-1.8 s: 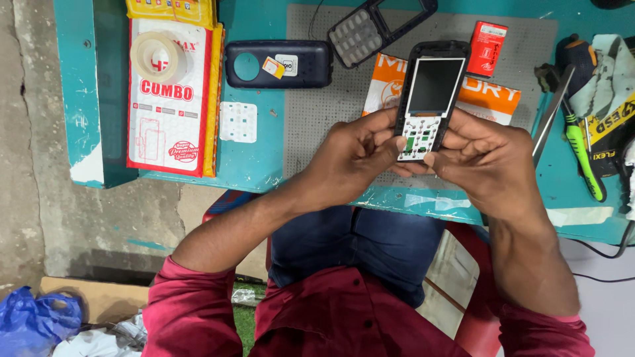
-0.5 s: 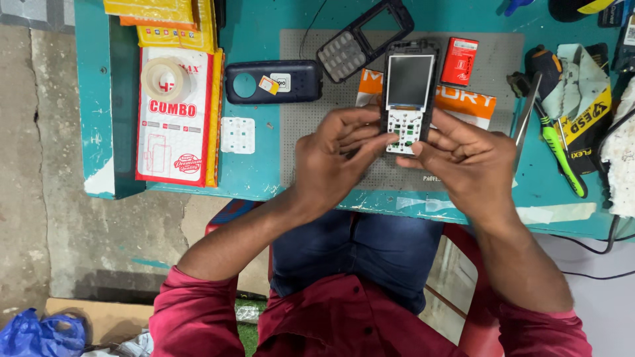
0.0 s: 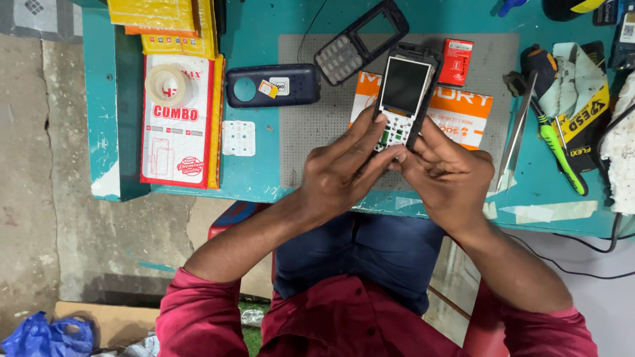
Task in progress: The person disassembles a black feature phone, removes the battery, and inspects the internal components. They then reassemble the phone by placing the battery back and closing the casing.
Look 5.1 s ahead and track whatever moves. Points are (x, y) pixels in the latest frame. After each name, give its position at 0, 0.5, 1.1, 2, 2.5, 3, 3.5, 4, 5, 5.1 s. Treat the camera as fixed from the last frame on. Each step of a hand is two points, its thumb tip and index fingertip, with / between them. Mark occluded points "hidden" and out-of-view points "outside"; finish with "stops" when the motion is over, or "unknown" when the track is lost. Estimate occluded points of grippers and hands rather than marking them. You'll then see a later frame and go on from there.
black feature phone body with screen and circuit board: (403, 102) (405, 103) (381, 117) (369, 116) (369, 114) (369, 111) (370, 112) (367, 116) (353, 137) (357, 137)
red phone battery: (455, 62) (455, 62) (455, 62) (457, 71) (449, 84) (455, 80) (463, 78) (459, 80) (392, 160) (388, 164)
left hand: (394, 158)/(382, 118) (389, 140)/(378, 108) (369, 140)/(372, 112) (357, 136)/(364, 111) (358, 133)/(365, 109) (360, 137)/(362, 110) (360, 138)/(365, 112) (357, 140)/(363, 115) (336, 137)/(368, 136) (338, 137)/(370, 129)
right hand: (402, 153)/(417, 106) (405, 149)/(410, 109) (414, 144)/(404, 116) (459, 74)/(471, 50) (455, 90)/(453, 56) (456, 75)/(462, 49) (464, 76)/(469, 52) (459, 79)/(465, 55) (406, 135)/(419, 139) (399, 146)/(411, 145)

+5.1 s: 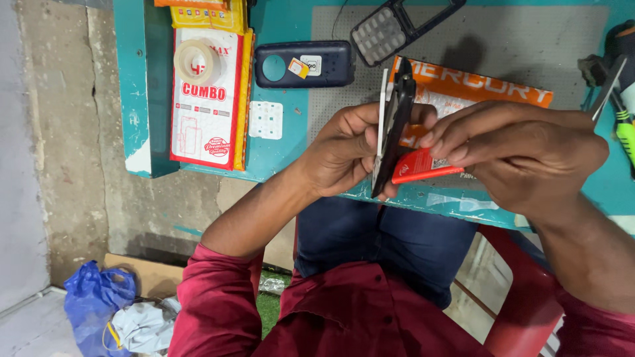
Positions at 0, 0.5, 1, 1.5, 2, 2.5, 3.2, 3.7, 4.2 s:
black feature phone body with screen and circuit board: (393, 129) (400, 135) (398, 133) (402, 125) (404, 105) (424, 93) (399, 84) (406, 89) (408, 92)
red phone battery: (427, 165) (429, 153) (418, 162) (417, 154) hidden hidden hidden hidden hidden
left hand: (371, 128)/(411, 120) (383, 138)/(417, 129) (379, 134)/(413, 128) (388, 130)/(407, 108) (394, 120)/(401, 90) (396, 127)/(401, 86) (382, 119)/(382, 81) (383, 123)/(382, 87) (384, 120)/(387, 90)
right hand: (443, 148)/(459, 150) (416, 158)/(424, 149) (420, 153)/(426, 145) (414, 163)/(432, 134) (415, 144)/(428, 112) (445, 112)/(448, 91) (421, 119)/(409, 94) (420, 116)/(407, 93) (420, 116)/(409, 98)

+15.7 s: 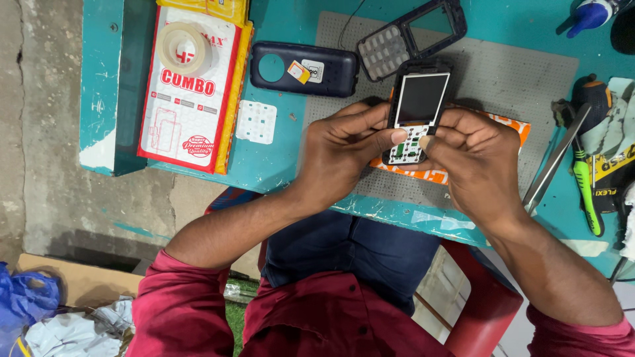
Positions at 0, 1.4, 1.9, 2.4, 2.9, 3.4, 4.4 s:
right hand: (427, 138)/(416, 120) (427, 136)/(417, 122) (427, 137)/(417, 122) (426, 137)/(415, 121) (427, 138)/(416, 122) (426, 137)/(415, 121) (422, 142)/(445, 82)

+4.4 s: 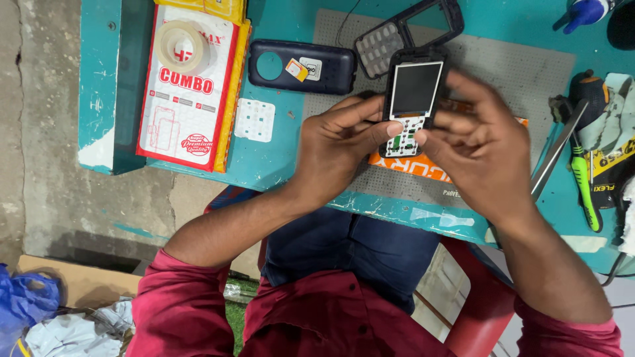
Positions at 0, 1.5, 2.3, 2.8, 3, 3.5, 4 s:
black feature phone body with screen and circuit board: (412, 104) (419, 111) (429, 127) (430, 132) stops
left hand: (393, 130)/(398, 98) (393, 135)/(399, 98) (406, 151)/(412, 117) (404, 154)/(414, 119) stops
right hand: (421, 136)/(442, 76) (428, 156)/(428, 139) (428, 131)/(428, 102) (430, 135)/(429, 107) (433, 135)/(428, 109) (428, 134)/(428, 116) (428, 127)/(432, 92)

